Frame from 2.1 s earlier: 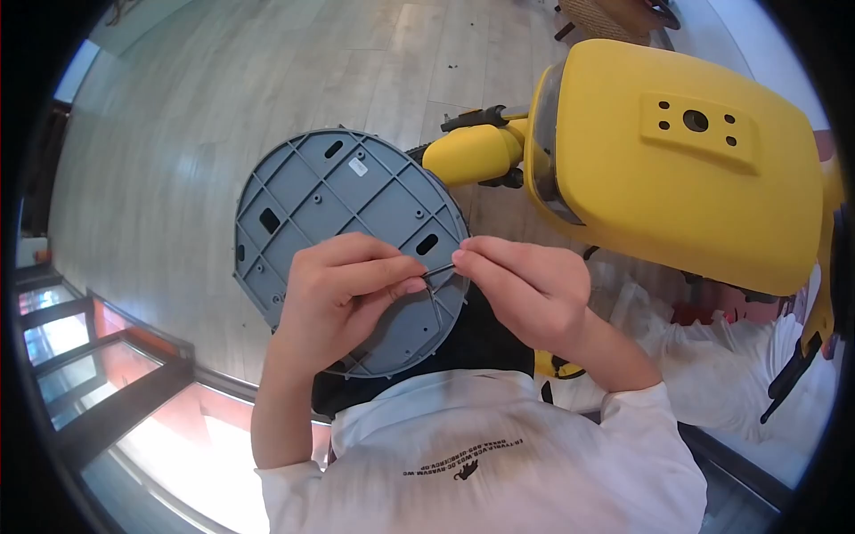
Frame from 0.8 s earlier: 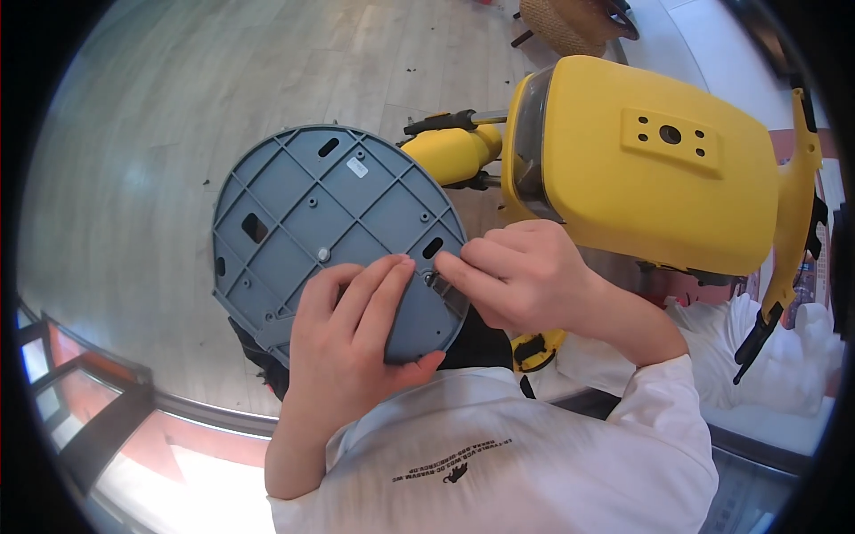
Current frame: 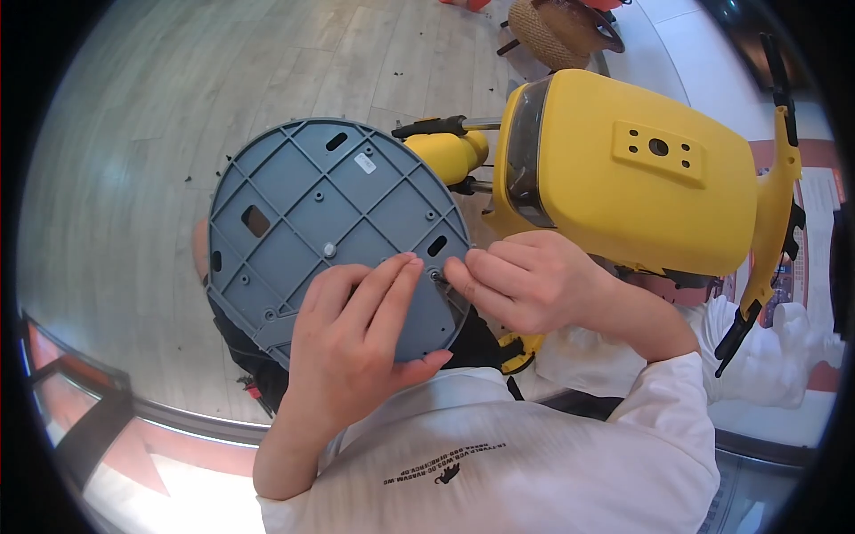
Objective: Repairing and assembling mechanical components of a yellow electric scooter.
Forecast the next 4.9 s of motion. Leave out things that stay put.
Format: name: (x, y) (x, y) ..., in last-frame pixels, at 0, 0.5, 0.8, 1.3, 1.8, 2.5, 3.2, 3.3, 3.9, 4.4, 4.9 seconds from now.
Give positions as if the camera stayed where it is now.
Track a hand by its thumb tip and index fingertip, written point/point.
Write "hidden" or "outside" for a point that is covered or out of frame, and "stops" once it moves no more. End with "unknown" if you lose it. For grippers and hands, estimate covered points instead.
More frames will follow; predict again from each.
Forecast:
black hex key: hidden hidden hidden hidden hidden hidden hidden hidden (455, 280) (420, 290) (393, 274)
left hand: (430, 354)/(410, 268) (429, 362)/(424, 300) (426, 354)/(420, 296) (433, 346)/(410, 274) (436, 351)/(414, 278) (439, 349)/(408, 272) (434, 366)/(408, 309) (435, 358)/(410, 327) (451, 323)/(436, 332) (392, 321)/(375, 335) (354, 289)/(340, 315)
right hand: (485, 283)/(457, 263) (469, 285)/(441, 253) (465, 302)/(450, 274) (474, 284)/(456, 268) (479, 297)/(461, 275) (475, 285)/(469, 274) (423, 272)/(443, 302) (418, 264)/(433, 296) (440, 236)/(443, 263) (462, 273)/(438, 264) (458, 266)/(432, 252)

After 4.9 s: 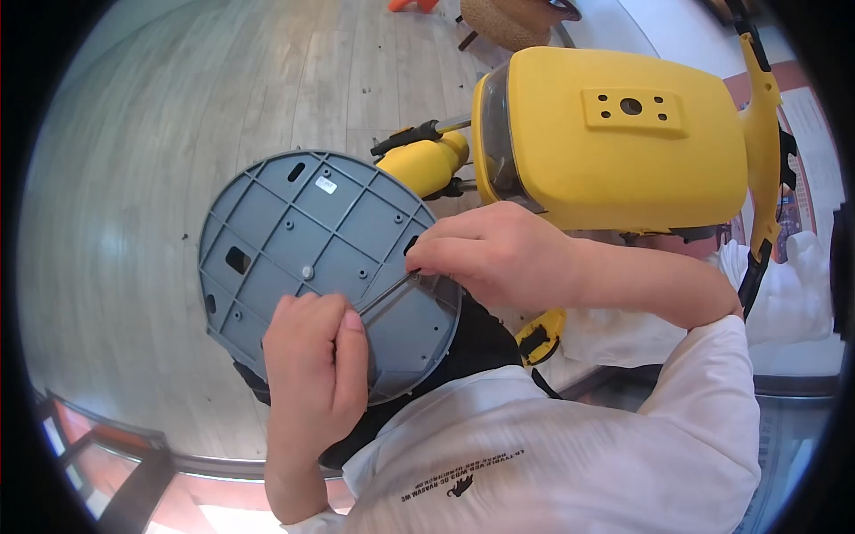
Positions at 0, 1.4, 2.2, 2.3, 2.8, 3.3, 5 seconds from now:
gray ribbed plastic panel: (326, 272) (322, 274) (334, 264) (330, 263) (336, 269) (323, 269) (343, 290)
black hex key: (385, 294) (368, 283) (391, 276) (379, 271) (432, 269) (438, 276) (445, 291)
left hand: (349, 316)/(342, 342) (330, 273)/(331, 265) (373, 282)/(380, 251) (374, 285)/(382, 257) (410, 294)/(412, 282) (435, 294)/(428, 279) (386, 303)/(418, 277)
right hand: (450, 272)/(419, 264) (405, 302)/(400, 282) (409, 297)/(410, 279) (406, 301)/(406, 284) (454, 266)/(451, 247) (459, 283)/(461, 264) (512, 293)/(500, 279)

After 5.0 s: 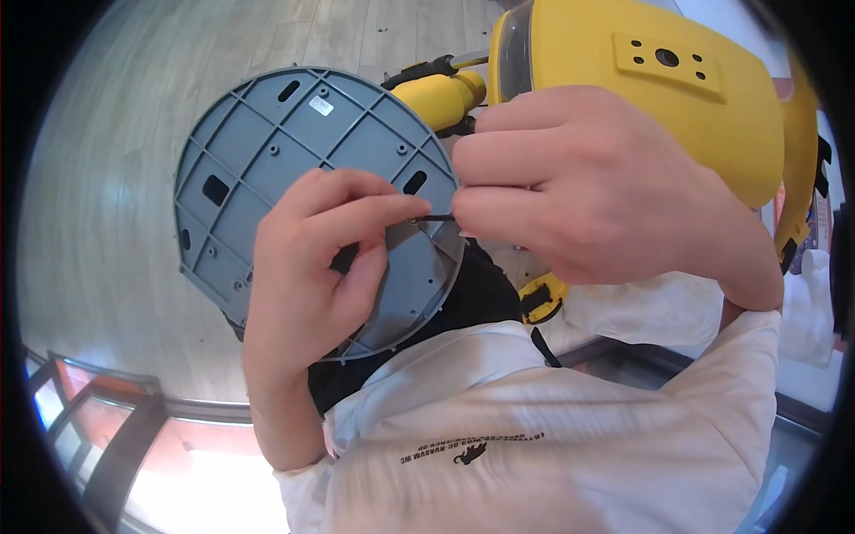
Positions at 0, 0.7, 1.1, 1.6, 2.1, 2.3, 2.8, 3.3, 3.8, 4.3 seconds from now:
gray ribbed plastic panel: (318, 211) (303, 197) (301, 196) (311, 204) (312, 192) (317, 201) (315, 200) (299, 203) (305, 193) (305, 198)
black hex key: (436, 218) hidden hidden hidden (419, 191) hidden hidden hidden hidden hidden
left hand: (367, 230)/(406, 200) (386, 253)/(399, 224) (386, 230)/(391, 208) (396, 225)/(400, 204) (384, 216)/(416, 180) (384, 228)/(426, 190) (376, 235)/(422, 200) (384, 260)/(400, 235) (382, 235)/(379, 220) (373, 239)/(388, 216)
right hand: (518, 228)/(504, 207) (449, 244)/(457, 228) (448, 203)/(463, 185) (456, 197)/(465, 182) (519, 180)/(529, 167) (529, 193)/(541, 183) (535, 217)/(555, 203) (469, 252)/(504, 241) (412, 253)/(436, 239) (441, 254)/(461, 240)

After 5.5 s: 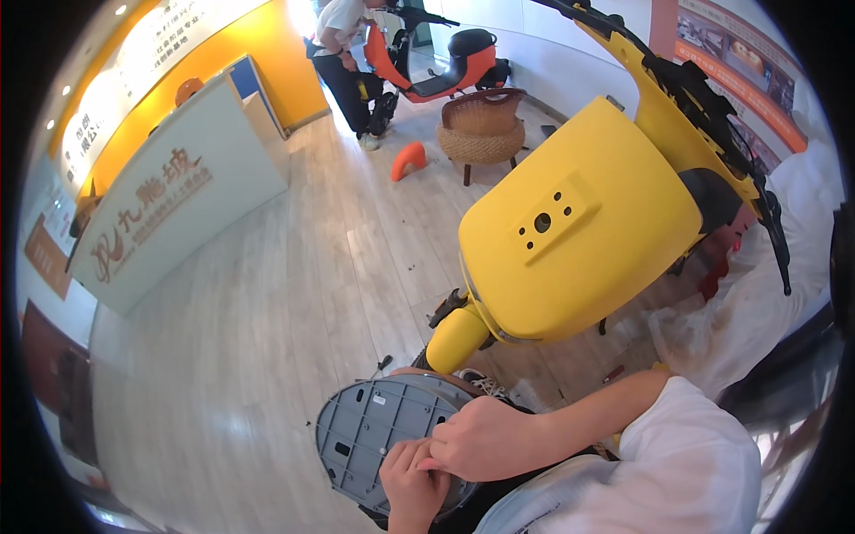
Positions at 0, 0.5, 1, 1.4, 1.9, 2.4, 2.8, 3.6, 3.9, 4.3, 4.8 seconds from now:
left hand: (443, 458)/(439, 447) (433, 446)/(431, 442) (437, 455)/(438, 453) (438, 451)/(435, 446) (447, 459)/(434, 451) (457, 464)/(444, 451) (458, 458)/(451, 440) (449, 440)/(443, 437) (444, 433)/(440, 426) (438, 432)/(434, 424) (431, 438)/(429, 428)
right hand: (434, 467)/(457, 454) (425, 462)/(411, 465) (449, 464)/(434, 474) (461, 464)/(444, 467) (464, 480)/(451, 476) (434, 487)/(430, 469) (440, 467)/(449, 445) (449, 443)/(461, 436) (440, 427)/(432, 411) (413, 419)/(397, 424) (317, 396)/(302, 395)

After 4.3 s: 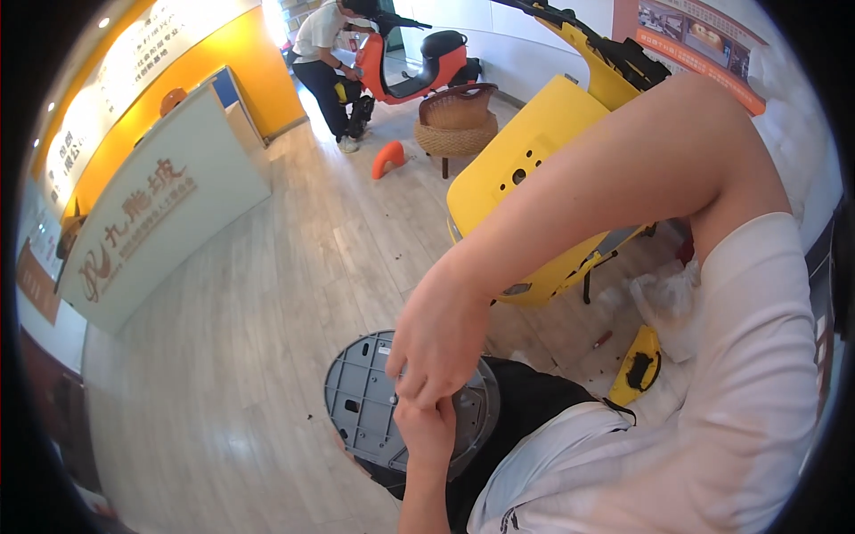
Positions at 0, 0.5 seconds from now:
right hand: (421, 358)/(406, 363) (329, 345)/(314, 344)

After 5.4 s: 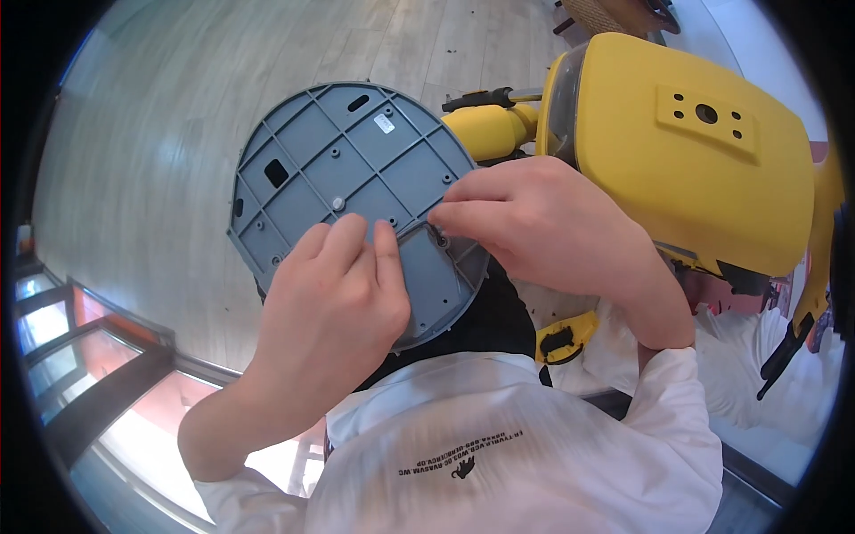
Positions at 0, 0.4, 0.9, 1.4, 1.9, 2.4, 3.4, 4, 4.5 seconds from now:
black hex key: (413, 228) (415, 235) (452, 265) (462, 282) (484, 282) (449, 285) (400, 237) (386, 218) (413, 201)
left hand: (364, 289)/(375, 237) (365, 290)/(377, 237) (415, 322)/(411, 288) (453, 334)/(453, 315) (495, 326)/(492, 313) (451, 335)/(453, 304) (354, 234)/(324, 242) (420, 217)/(371, 236) (434, 212)/(406, 232)
right hand: (474, 233)/(450, 215) (450, 230)/(433, 214) (473, 225)/(451, 220) (482, 252)/(456, 225) (476, 248)/(453, 230) (470, 265)/(447, 241) (442, 246)/(439, 227) (444, 256)/(448, 235) (449, 265)/(455, 247)

